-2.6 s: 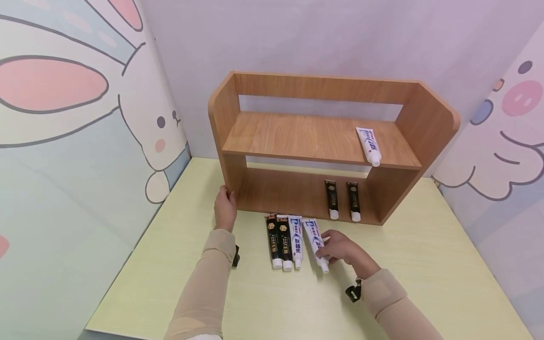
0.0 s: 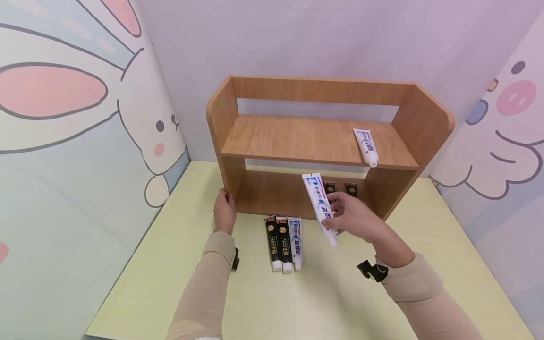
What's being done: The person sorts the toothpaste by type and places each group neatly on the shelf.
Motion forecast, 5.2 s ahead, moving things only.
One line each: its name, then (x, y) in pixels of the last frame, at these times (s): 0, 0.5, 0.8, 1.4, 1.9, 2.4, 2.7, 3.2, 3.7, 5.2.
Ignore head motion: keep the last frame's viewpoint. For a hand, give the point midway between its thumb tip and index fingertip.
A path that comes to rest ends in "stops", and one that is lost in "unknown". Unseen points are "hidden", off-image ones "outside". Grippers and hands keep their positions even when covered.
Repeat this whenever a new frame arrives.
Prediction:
white and blue toothpaste tube: (320, 208) (323, 196) (325, 185) (327, 164) (328, 153) (325, 146) stops
right hand: (326, 212) (328, 201) (330, 190) (332, 167) (332, 155) (329, 148) (328, 145) (324, 146) (322, 148) (333, 142)

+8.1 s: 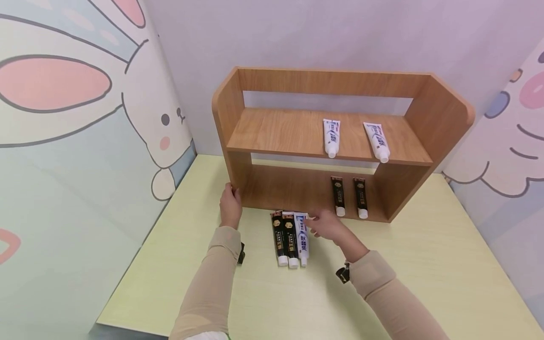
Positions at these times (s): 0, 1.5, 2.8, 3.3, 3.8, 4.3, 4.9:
white and blue toothpaste tube: (302, 238) (302, 238) (302, 239) (303, 238) (304, 238) (303, 234) (302, 226)
right hand: (308, 221) (303, 249) (304, 248) (307, 245) (308, 245) (307, 240) (305, 232)

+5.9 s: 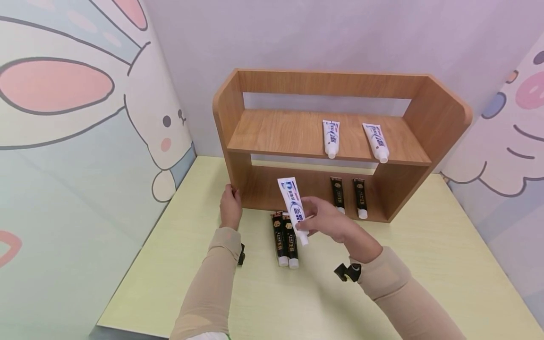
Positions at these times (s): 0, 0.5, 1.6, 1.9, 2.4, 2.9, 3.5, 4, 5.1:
white and blue toothpaste tube: (294, 210) (290, 193) (291, 150) (292, 146) (293, 139) stops
right hand: (298, 215) (295, 199) (294, 152) (293, 148) (291, 145) (292, 142) (292, 140) (297, 138) (298, 162)

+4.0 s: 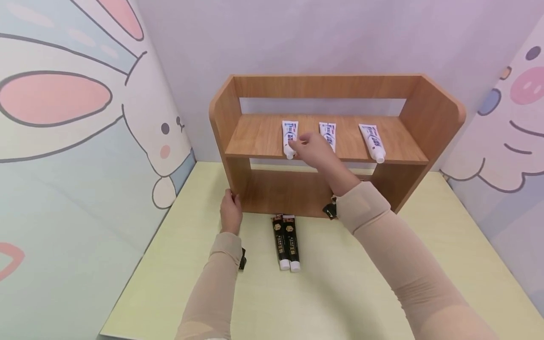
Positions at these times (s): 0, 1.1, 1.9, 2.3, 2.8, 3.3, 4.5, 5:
right hand: (293, 141) (295, 164) (291, 190) (290, 201) (290, 216) (291, 228) (293, 249) (297, 251)

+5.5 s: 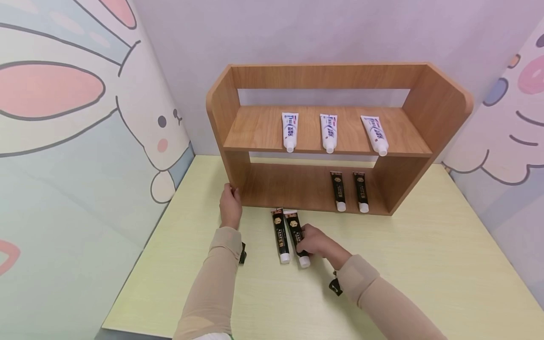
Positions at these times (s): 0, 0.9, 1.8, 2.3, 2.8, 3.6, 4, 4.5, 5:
black toothpaste tube: (298, 238) (304, 221) (308, 201) (310, 195) (308, 193) stops
right hand: (301, 244) (306, 226) (310, 207) (311, 200) (311, 197) (310, 192) (311, 192) (315, 193) (307, 198)

